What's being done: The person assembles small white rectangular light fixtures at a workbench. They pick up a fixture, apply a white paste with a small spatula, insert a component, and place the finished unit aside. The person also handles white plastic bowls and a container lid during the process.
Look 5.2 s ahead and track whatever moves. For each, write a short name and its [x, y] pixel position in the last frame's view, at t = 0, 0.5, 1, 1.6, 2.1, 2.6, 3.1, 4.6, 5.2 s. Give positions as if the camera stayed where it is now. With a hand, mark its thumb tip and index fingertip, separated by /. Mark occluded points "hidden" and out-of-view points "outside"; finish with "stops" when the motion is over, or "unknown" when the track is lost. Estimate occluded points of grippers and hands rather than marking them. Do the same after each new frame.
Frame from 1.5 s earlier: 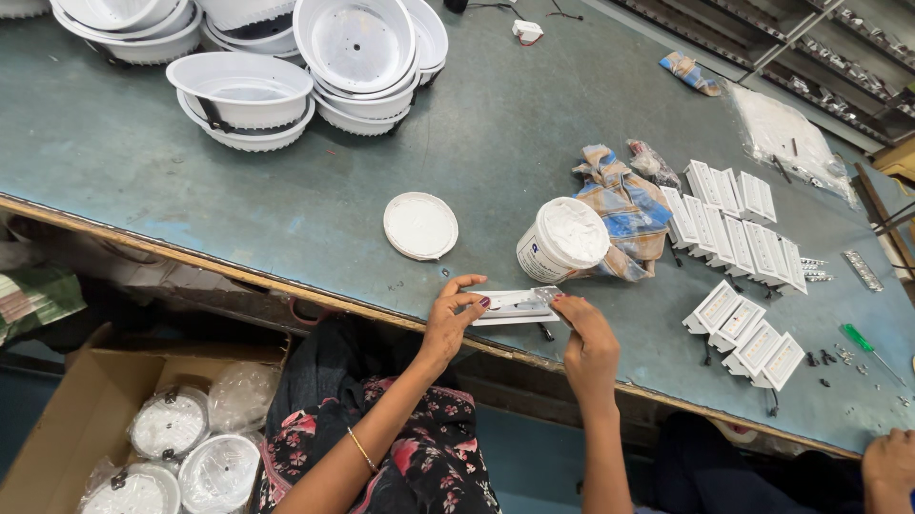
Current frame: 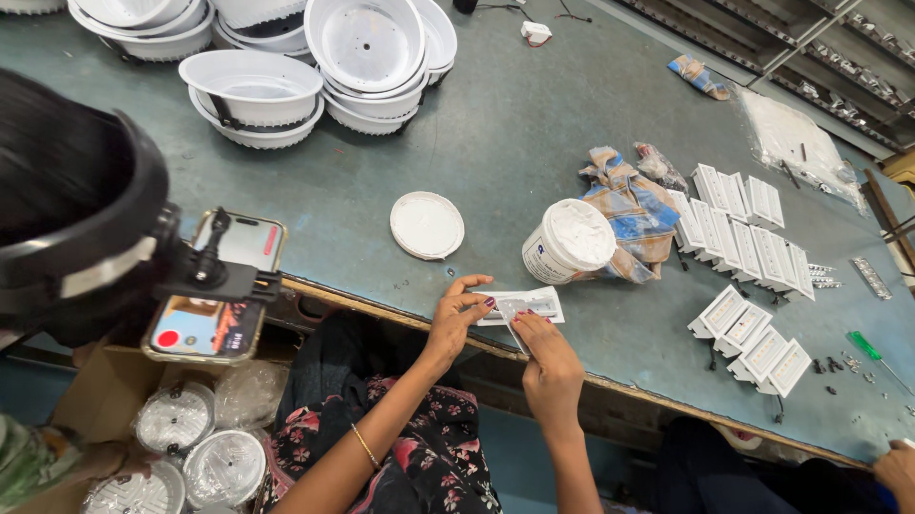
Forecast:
small metal spatula: [513, 318] [550, 310] [549, 319] [546, 317] [529, 319] [514, 264] [469, 232] [478, 242] [478, 242]
right hand: [537, 347]/[519, 320] [573, 341]/[555, 313] [573, 351]/[553, 323] [568, 344]/[551, 318] [550, 348]/[535, 321] [528, 280]/[524, 261] [488, 226]/[494, 214] [559, 288]/[552, 294] [558, 298]/[554, 292]

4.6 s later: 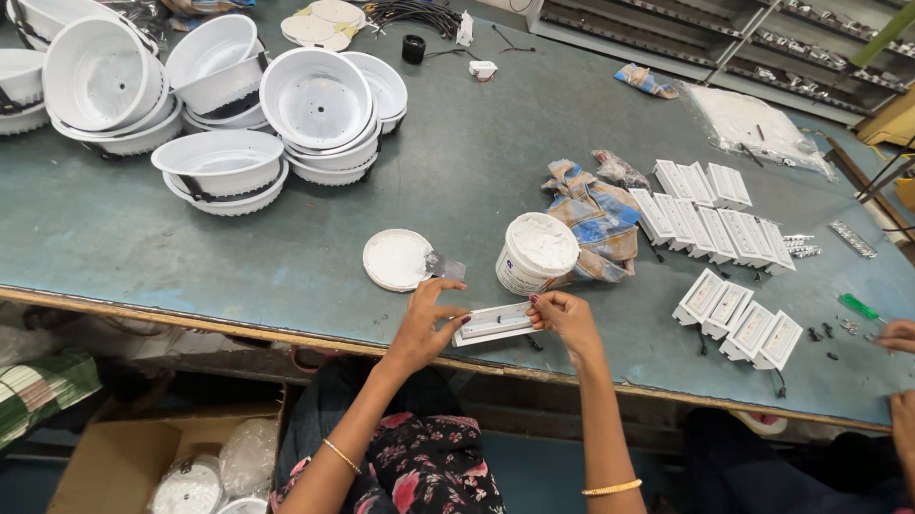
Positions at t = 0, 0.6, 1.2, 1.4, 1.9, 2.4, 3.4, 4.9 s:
right hand: [537, 298]/[532, 305] [536, 309]/[533, 303] [534, 313]/[532, 305] [535, 323]/[533, 315] [533, 315]/[530, 308] [526, 315]/[529, 312] stops

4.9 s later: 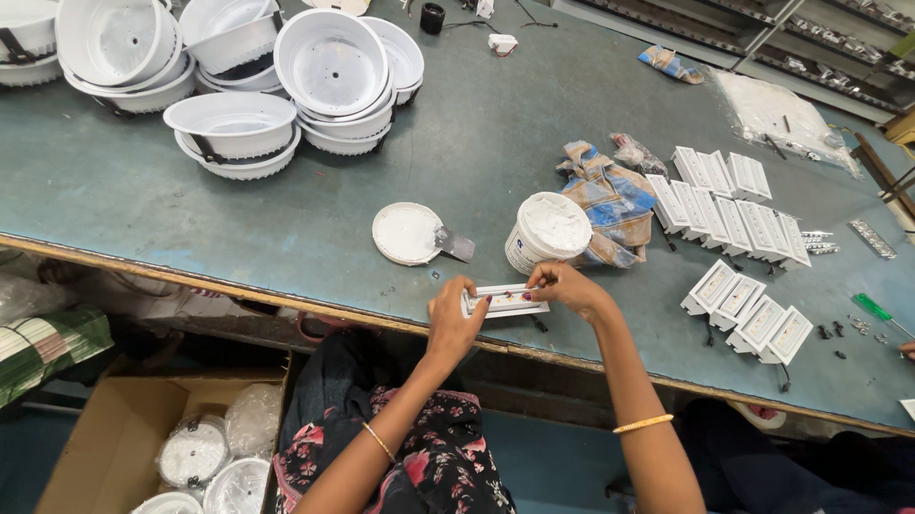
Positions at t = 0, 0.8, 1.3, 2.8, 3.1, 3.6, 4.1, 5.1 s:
white rectangular light fixture: [505, 301] [505, 300] [501, 300] [496, 316] [494, 314] [499, 312] [513, 329] [515, 341]
left hand: [486, 300]/[472, 294] [489, 298]/[482, 290] [488, 299]/[480, 298] [488, 313]/[480, 303] [488, 312]/[482, 303] [494, 312]/[487, 302] [505, 333]/[498, 318] [508, 347]/[498, 331]
right hand: [528, 300]/[532, 292] [525, 294]/[530, 282] [523, 293]/[527, 280] [514, 310]/[514, 295] [512, 308]/[514, 294] [536, 297]/[525, 285] [519, 340]/[516, 330] [547, 355]/[535, 330]

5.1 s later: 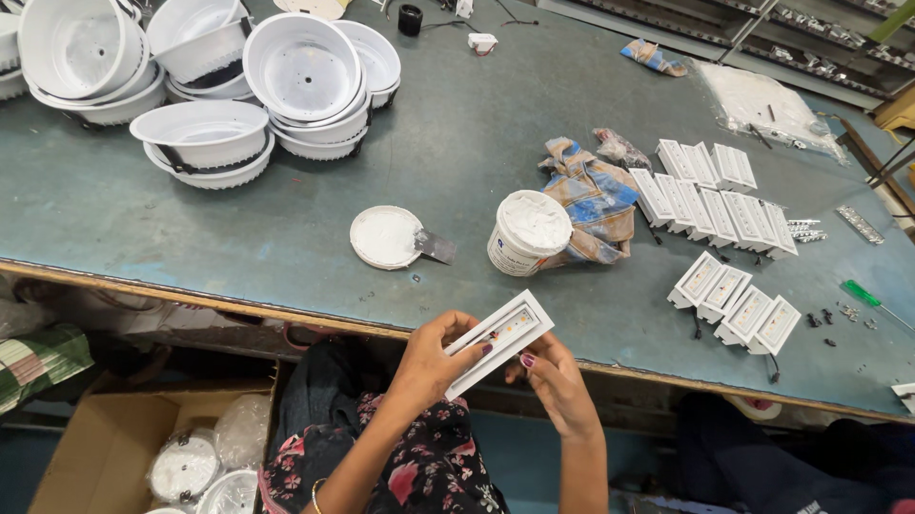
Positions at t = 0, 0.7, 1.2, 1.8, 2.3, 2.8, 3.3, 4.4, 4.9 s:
white rectangular light fixture: [495, 343] [497, 348] [587, 351] [651, 277] [656, 269] [671, 270] stops
blue and tan checked cloth: [589, 200] [589, 200] [589, 200] [589, 200] [589, 200] [589, 200] [589, 200] [604, 259] [602, 231]
left hand: [487, 349]/[477, 333] [491, 350]/[487, 339] [581, 349]/[574, 341] [597, 318]/[596, 314] [597, 314]/[597, 312] [597, 316]/[597, 314] [595, 315]/[597, 315] [593, 302]/[594, 297] [411, 277]/[414, 263]
right hand: [528, 355]/[516, 331] [527, 343]/[517, 331] [597, 372]/[587, 358] [651, 302]/[647, 301] [734, 211]/[724, 188] [798, 217]/[782, 194] [754, 217]/[743, 209] [604, 305]/[610, 298] [594, 261]/[603, 248]

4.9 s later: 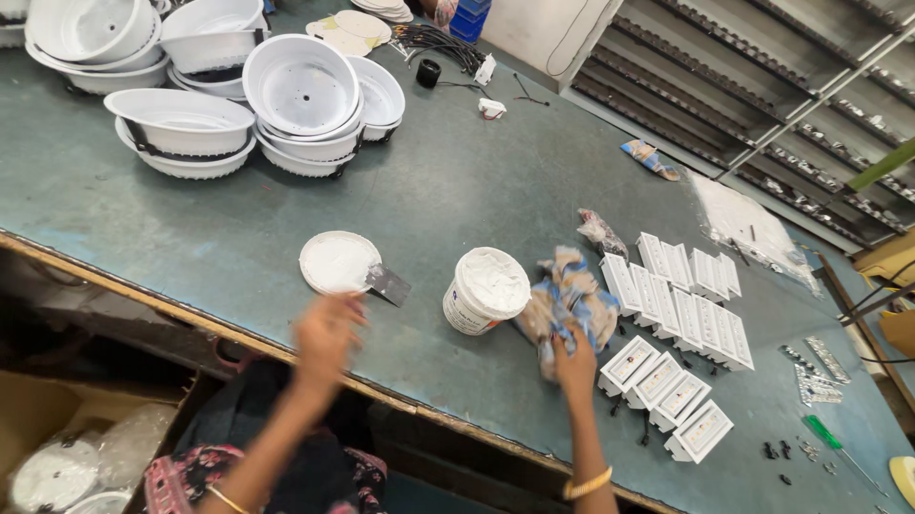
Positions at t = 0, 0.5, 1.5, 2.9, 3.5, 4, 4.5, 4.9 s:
blue and tan checked cloth: [568, 308] [564, 278] stops
white plastic bowl: [300, 86] [300, 86] [300, 86] [23, 145] outside outside [80, 249] [159, 235]
left hand: [350, 311]/[359, 297] [247, 246]/[252, 245] [259, 216]/[270, 217] outside/[8, 152] outside outside outside/[42, 240] [106, 230]/[116, 223]
right hand: [555, 337]/[566, 325] [563, 365]/[565, 358] [538, 385]/[541, 381] unknown

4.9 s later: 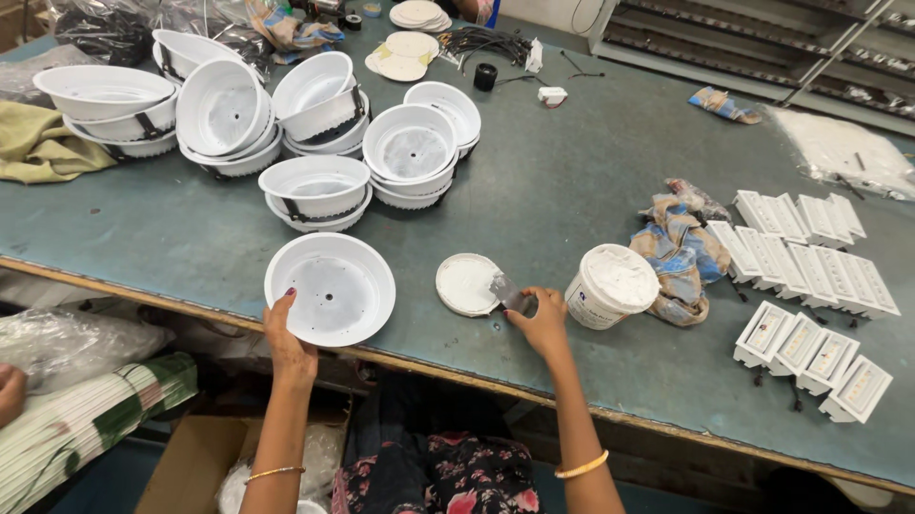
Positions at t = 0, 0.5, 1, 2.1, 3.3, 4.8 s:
small metal spatula: [510, 294] [445, 270] [442, 284] [527, 316] stops
round white container lid: [469, 284] [465, 289] [466, 295] [577, 241] stops
white plastic bowl: [330, 290] [336, 275] [338, 276] [484, 304] [501, 306] [501, 306]
left hand: [289, 293]/[287, 284] [291, 271]/[293, 272] [294, 272]/[297, 274] [449, 281]/[450, 288] [431, 279]/[441, 287] [409, 27]/[431, 26]
right hand: [509, 315]/[526, 294] [460, 289]/[463, 257] [461, 295]/[448, 266] [532, 334]/[538, 303] [563, 328]/[567, 320] [562, 339]/[564, 337]

